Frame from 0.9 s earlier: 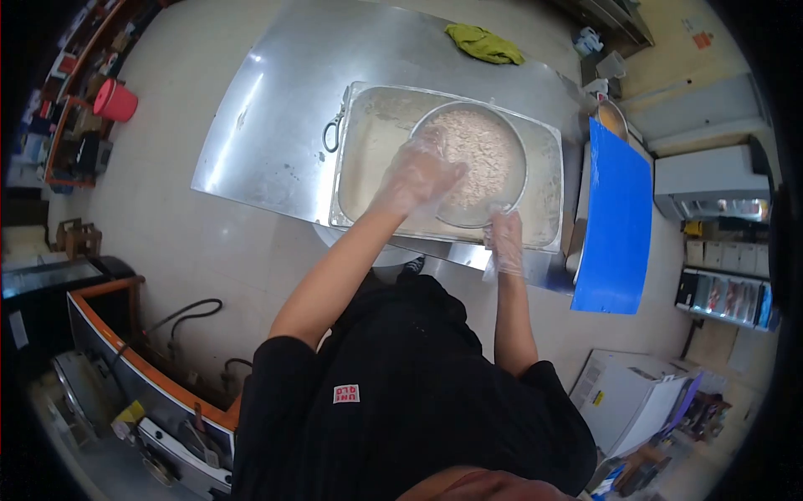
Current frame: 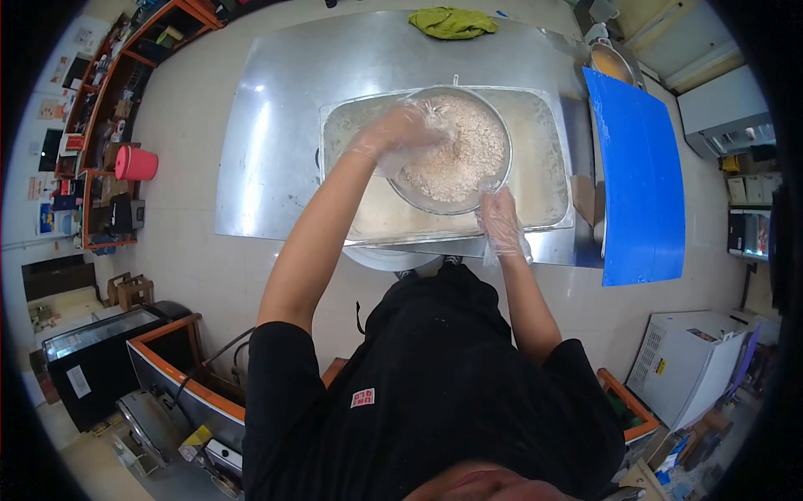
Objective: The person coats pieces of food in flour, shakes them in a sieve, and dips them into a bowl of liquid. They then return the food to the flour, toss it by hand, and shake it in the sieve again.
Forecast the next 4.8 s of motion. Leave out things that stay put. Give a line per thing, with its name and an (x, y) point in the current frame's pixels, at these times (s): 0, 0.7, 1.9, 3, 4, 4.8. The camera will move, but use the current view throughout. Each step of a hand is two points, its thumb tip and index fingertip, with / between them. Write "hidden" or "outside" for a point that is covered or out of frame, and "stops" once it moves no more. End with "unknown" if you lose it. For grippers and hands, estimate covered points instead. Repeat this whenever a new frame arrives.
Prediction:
round metal sieve with black handle: (449, 150) (425, 156) (435, 154) (436, 155) (434, 156) (467, 154)
left hand: (446, 141)/(423, 124) (455, 162)/(465, 126) (468, 159)/(460, 113) (432, 175)/(433, 135) (444, 174)/(428, 133) (452, 140)/(448, 134)
right hand: (484, 191)/(486, 197) (470, 197)/(471, 197) (474, 194)/(478, 194) (472, 196)/(476, 195) (475, 195)/(478, 196) (512, 184)/(515, 191)

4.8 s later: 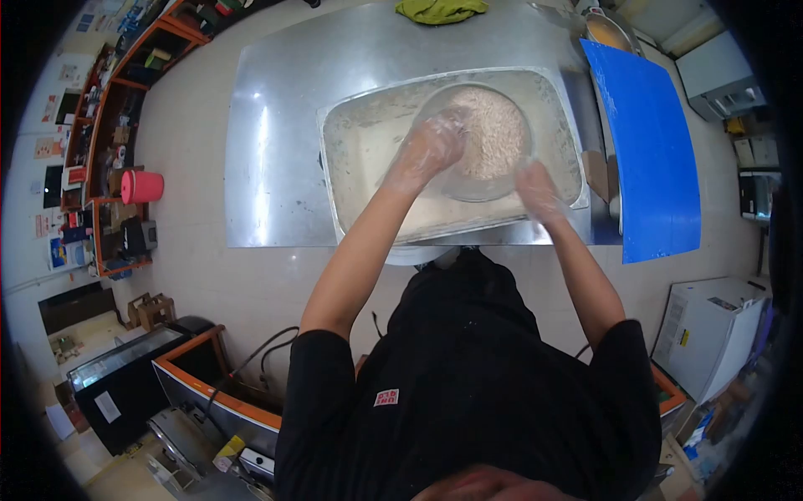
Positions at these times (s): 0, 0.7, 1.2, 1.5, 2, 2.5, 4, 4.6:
round metal sieve with black handle: (472, 142) (486, 138) (546, 125) (516, 117) stops
left hand: (454, 130)/(450, 123) (517, 152)/(517, 145) (465, 172)/(473, 161) (346, 151)/(372, 132) (396, 193)/(406, 169) (383, 145)/(382, 145) (505, 106)/(509, 90) (506, 112)/(501, 94)
right hand: (522, 168)/(525, 174) (547, 153)/(544, 134) (576, 153)/(582, 155) (529, 170)/(528, 178) (518, 169)/(520, 164) (386, 151)/(398, 134) (572, 165)/(570, 149) (551, 192)/(545, 180)

